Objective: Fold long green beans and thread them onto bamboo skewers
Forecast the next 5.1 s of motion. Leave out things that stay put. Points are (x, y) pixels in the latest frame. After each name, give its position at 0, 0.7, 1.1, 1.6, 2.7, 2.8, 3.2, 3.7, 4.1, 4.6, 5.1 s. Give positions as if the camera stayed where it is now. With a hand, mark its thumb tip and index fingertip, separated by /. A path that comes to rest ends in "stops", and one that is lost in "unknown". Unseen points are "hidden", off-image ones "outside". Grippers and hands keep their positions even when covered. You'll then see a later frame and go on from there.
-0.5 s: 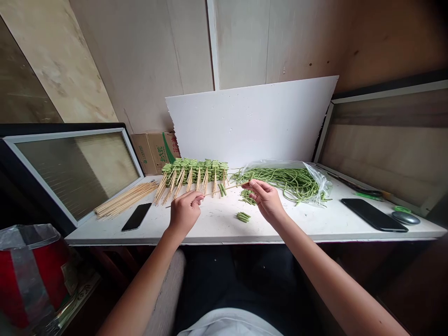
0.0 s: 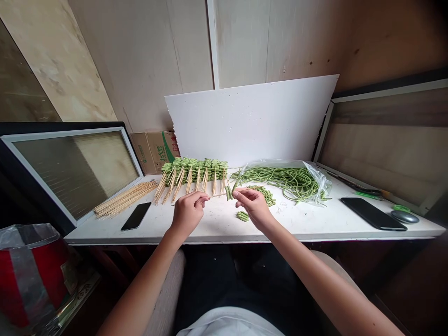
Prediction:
short green bean piece: hidden hidden hidden (245, 212) (256, 180) (257, 180) (255, 181) (255, 181) (254, 181) (253, 182) (250, 183)
right hand: (234, 193)/(233, 194) (234, 196)/(232, 193) (238, 207)/(240, 207) (245, 211)/(245, 213) (260, 179)/(254, 178) (261, 177)/(255, 177) (259, 178)/(254, 180) (258, 179)/(254, 180) (256, 180)/(252, 181) (257, 179)/(253, 181) (252, 181)/(249, 184)

